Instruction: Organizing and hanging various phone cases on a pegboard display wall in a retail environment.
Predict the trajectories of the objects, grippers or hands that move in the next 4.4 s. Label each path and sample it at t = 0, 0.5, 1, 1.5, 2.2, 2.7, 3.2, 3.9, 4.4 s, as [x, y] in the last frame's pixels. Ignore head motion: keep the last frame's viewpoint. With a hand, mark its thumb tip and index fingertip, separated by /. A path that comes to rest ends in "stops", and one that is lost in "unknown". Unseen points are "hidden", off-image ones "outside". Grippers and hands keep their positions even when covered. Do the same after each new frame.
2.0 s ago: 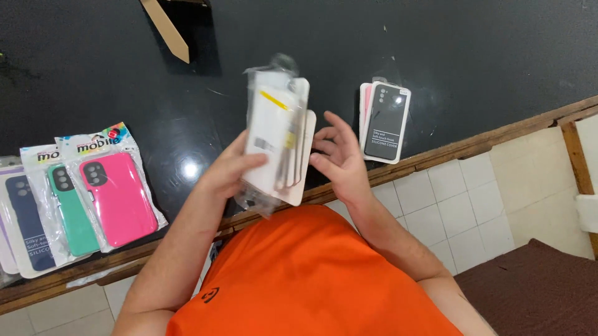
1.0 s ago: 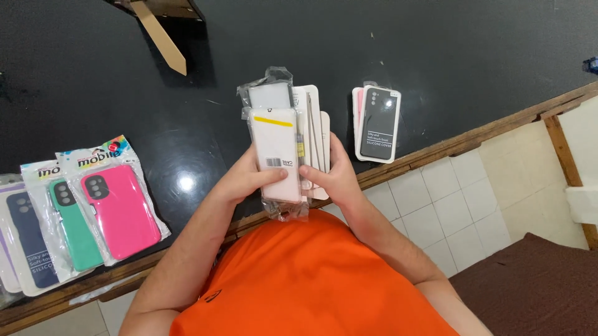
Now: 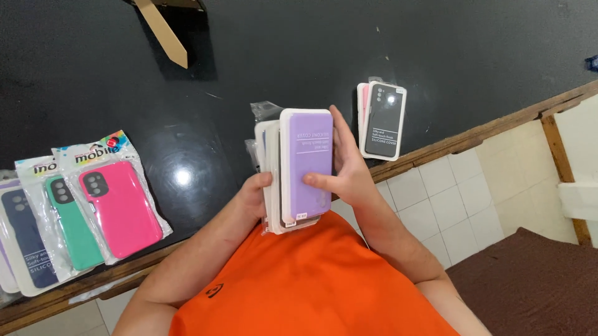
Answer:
stack of packaged silicone phone cases: [297, 168] [296, 161] [287, 156] [288, 160] [293, 156] [285, 143] [281, 140] [266, 132] [251, 143]
left hand: [277, 165]/[311, 165] [263, 160]/[302, 150] [260, 151]/[296, 144] [268, 156]/[297, 151] [279, 155]/[288, 143] [261, 145]/[251, 127] [260, 141]/[247, 120] [259, 160]/[275, 134] [247, 183]/[260, 142]
right hand: [302, 187]/[334, 112] [300, 172]/[310, 129] [297, 158]/[303, 124] [289, 172]/[300, 122] [296, 163]/[305, 119] [285, 150]/[305, 104] [283, 148]/[305, 102] [309, 141]/[305, 116] [268, 180]/[272, 147]

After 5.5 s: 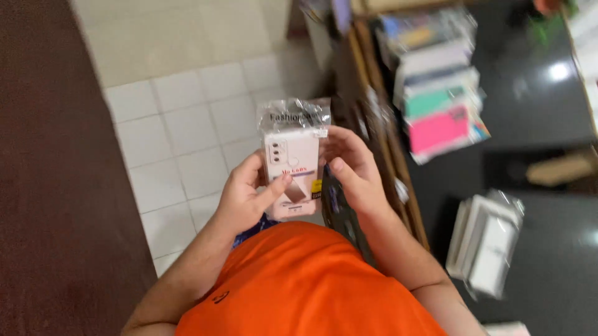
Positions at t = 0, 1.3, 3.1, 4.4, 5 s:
clear phone case with white insert in plastic bag: [292, 168] outside hidden hidden hidden
left hand: [286, 175]/[283, 161] outside unknown
right hand: [332, 160]/[323, 131] outside unknown

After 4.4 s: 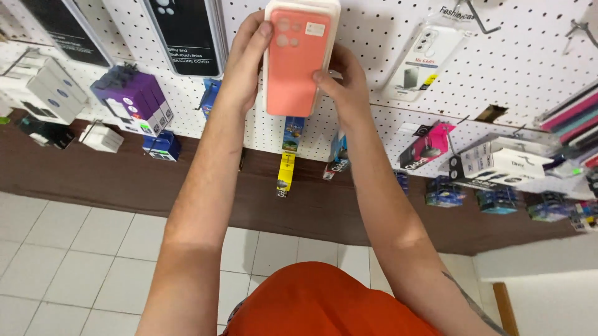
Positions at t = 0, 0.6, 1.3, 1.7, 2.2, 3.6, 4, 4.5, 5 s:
black phone case in plastic bag: hidden hidden hidden hidden outside outside outside outside [418, 240]
left hand: [268, 26]/[279, 15] [245, 149]/[233, 115] outside outside outside outside outside [333, 311]/[334, 307] [429, 208]/[426, 204]
right hand: [315, 72]/[321, 43] [327, 101]/[351, 73] outside outside outside outside outside [354, 309]/[351, 310] [450, 210]/[440, 208]

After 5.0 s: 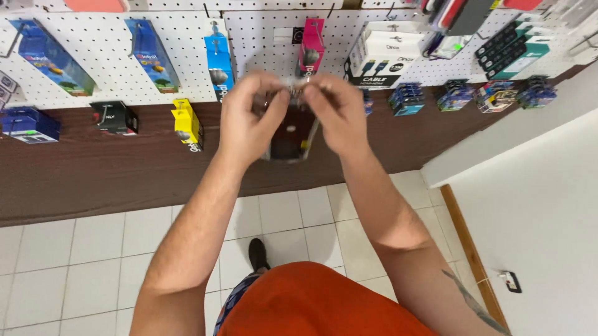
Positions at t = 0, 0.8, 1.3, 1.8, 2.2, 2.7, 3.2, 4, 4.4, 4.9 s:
black phone case in plastic bag: [292, 131] outside outside outside stops
left hand: [283, 91]/[282, 88] outside outside unknown
right hand: [307, 88]/[300, 90] outside outside outside [158, 187]/[155, 182] outside outside outside outside outside

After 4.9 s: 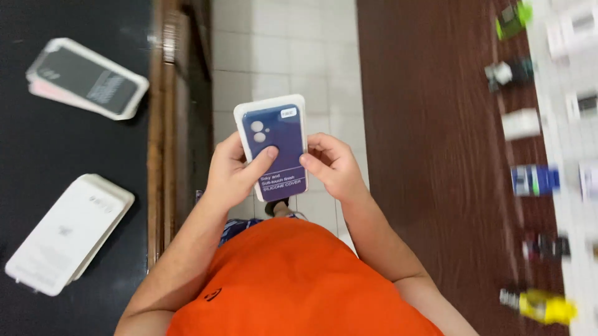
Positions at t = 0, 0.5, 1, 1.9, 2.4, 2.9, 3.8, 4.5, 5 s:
navy silicone phone case in white package: [275, 149] [445, 277] outside outside outside outside outside outside outside
left hand: [273, 150]/[271, 147] [422, 227]/[427, 221] outside outside outside outside outside outside outside
right hand: [295, 160]/[290, 148] [404, 259]/[405, 250] outside outside outside outside outside outside outside

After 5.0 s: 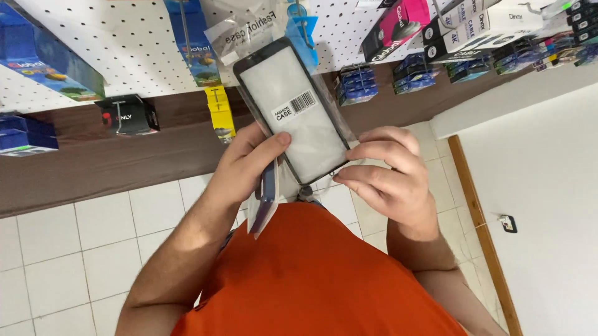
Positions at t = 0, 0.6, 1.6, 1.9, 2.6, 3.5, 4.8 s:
black phone case in plastic bag: [292, 110] [299, 124] [442, 180] [435, 162] [496, 187] outside outside
navy silicone phone case in white package: [265, 198] [282, 209] [464, 287] [487, 265] [540, 266] outside outside
left hand: [290, 133]/[307, 129] [297, 151]/[314, 142] [416, 243]/[419, 240] [418, 220]/[415, 220] [460, 232]/[454, 187] outside outside
right hand: [339, 176]/[338, 174] [341, 177]/[347, 178] [434, 243]/[438, 242] [431, 219]/[433, 220] [478, 244]/[499, 239] outside outside

